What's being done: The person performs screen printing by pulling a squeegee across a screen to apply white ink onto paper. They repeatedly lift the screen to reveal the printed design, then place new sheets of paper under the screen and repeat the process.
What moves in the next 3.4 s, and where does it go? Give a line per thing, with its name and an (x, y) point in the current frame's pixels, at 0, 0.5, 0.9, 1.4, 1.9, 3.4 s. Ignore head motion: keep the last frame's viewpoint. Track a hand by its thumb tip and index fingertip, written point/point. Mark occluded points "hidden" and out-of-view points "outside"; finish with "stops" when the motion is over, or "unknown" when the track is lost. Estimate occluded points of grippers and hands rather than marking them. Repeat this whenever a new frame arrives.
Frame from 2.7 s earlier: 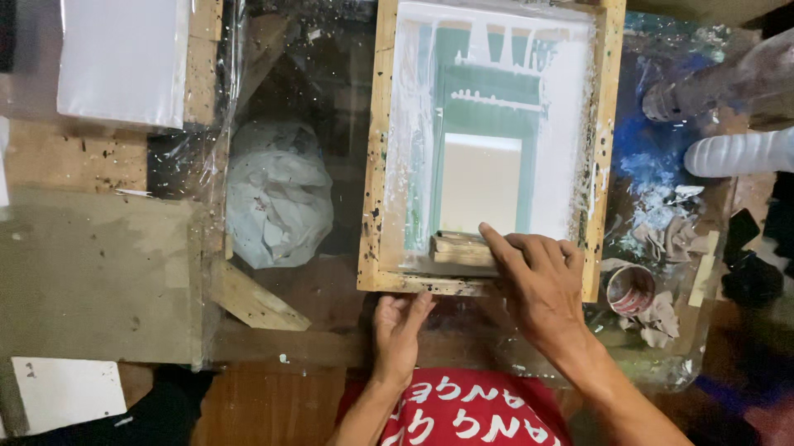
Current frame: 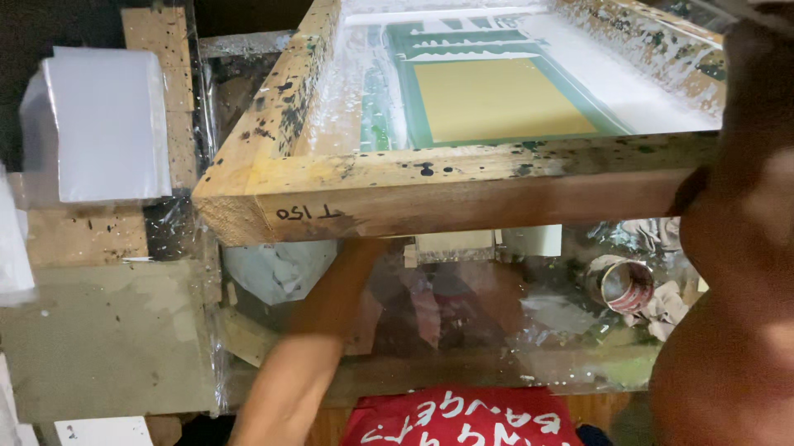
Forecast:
wooden screen printing frame: hidden hidden (498, 128) (466, 154) (461, 158) (456, 165)
wooden squeegee: hidden hidden (650, 170) (495, 143) (443, 60) (440, 155)
white paper sheet: hidden (330, 266) (191, 322) (175, 340) hidden hidden
left hand: (350, 186)/(342, 175) (247, 256)/(207, 236) (157, 363)/(100, 379) (437, 344)/(411, 335) (438, 341)/(416, 316) (424, 315)/(416, 319)

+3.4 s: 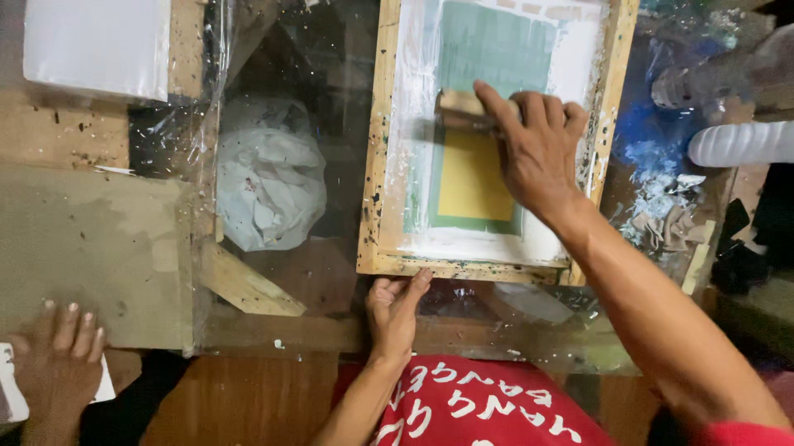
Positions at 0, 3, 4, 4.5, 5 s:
wooden screen printing frame: (489, 130) (490, 128) (481, 131) (483, 89) (483, 89)
wooden squeegee: (490, 111) (550, 165) outside stops
left hand: (426, 280)/(416, 283) (427, 312)/(398, 292) (415, 291)/(388, 281) (406, 290)/(386, 283) (393, 297)/(372, 296)
right hand: (510, 124)/(485, 91) (574, 184)/(575, 137) (625, 116)/(638, 75) (599, 295)/(614, 262) (590, 308)/(613, 280)

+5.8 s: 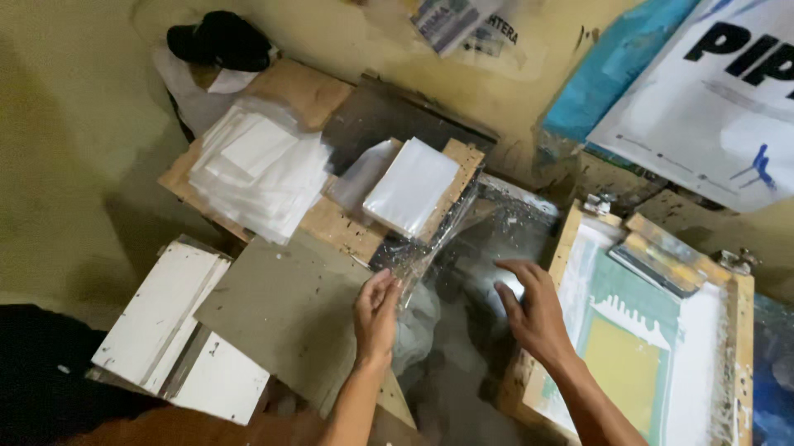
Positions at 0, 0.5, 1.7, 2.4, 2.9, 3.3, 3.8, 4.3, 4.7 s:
left hand: (398, 290)/(390, 279) (399, 234)/(380, 231) (393, 210)/(382, 216) (388, 208)/(390, 212) (385, 208)/(391, 213) (386, 216)/(379, 219) (389, 221)/(372, 223) (389, 224)/(380, 229) (388, 230)/(382, 234)
right hand: (503, 291)/(497, 269) (446, 177)/(448, 160) (444, 182)/(447, 164) (442, 184)/(446, 165) (440, 185)/(444, 163) stops

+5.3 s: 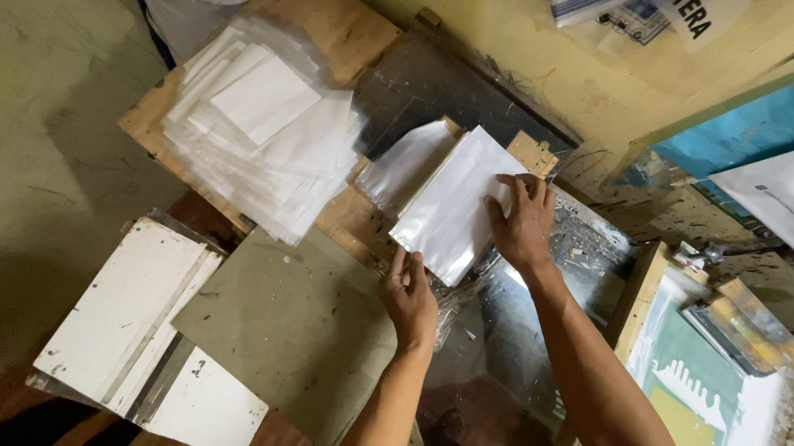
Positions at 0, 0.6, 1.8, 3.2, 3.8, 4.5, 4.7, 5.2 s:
small stack of plastic bags: (457, 207) (450, 214) (417, 437) outside outside outside stops
left hand: (420, 264)/(409, 255) (407, 263)/(401, 259) outside outside outside outside outside outside
right hand: (490, 207)/(500, 184) (488, 215)/(502, 201) outside outside outside outside outside outside

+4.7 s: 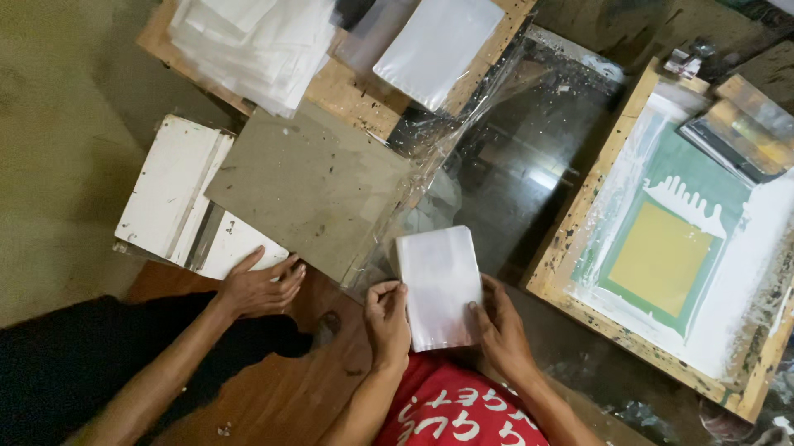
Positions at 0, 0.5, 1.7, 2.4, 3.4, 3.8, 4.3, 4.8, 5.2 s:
small stack of plastic bags: (442, 287) (443, 289) (447, 277) (430, 266) (430, 279) (425, 260) (433, 275) (443, 273) (440, 281)
single clear plastic bag: hidden hidden hidden (385, 242) (392, 243) (356, 171) (358, 181) stops
left hand: (402, 294)/(400, 294) (405, 292)/(403, 292) (401, 278)/(397, 270) (399, 275)/(399, 263) (415, 275)/(408, 272) (410, 279)/(408, 262) (412, 287)/(415, 267) (421, 286)/(416, 271) (421, 285)/(414, 273)
right hand: (476, 311)/(479, 283) (481, 303)/(483, 298) (491, 299)/(484, 299) (469, 293)/(478, 270) (376, 223)/(372, 216) (361, 117)/(375, 69) (462, 297)/(482, 272) (460, 304)/(465, 294) (461, 301)/(462, 292)

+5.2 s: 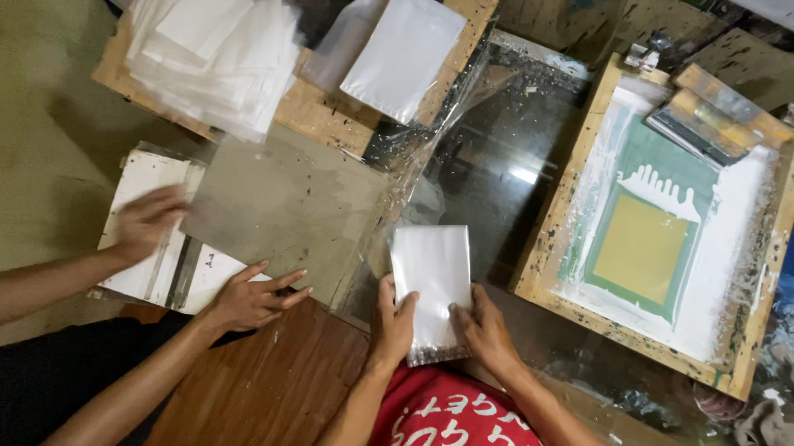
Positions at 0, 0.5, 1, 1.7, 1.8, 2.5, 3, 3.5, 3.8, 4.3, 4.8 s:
small stack of plastic bags: (432, 291) (446, 278) (450, 279) (454, 282) (454, 278) (432, 271) (452, 307) (449, 290) (450, 277) (442, 303) (452, 328)
left hand: (414, 298)/(405, 286) (424, 290)/(422, 274) (422, 288)/(424, 283) (421, 289)/(423, 286) (421, 289)/(423, 286) (408, 301)/(407, 300) (414, 313)/(424, 292) (411, 294)/(420, 283) (409, 290)/(418, 286) (411, 317)/(412, 330) (423, 340)/(422, 353)
right hand: (455, 311)/(455, 301) (465, 298)/(461, 288) (468, 289)/(467, 274) (464, 289)/(474, 275) (463, 288)/(473, 272) (469, 305)/(468, 304) (464, 313)/(472, 293) (470, 298)/(468, 287) (472, 298)/(482, 277) (474, 351)/(470, 346) (566, 384)/(575, 361)

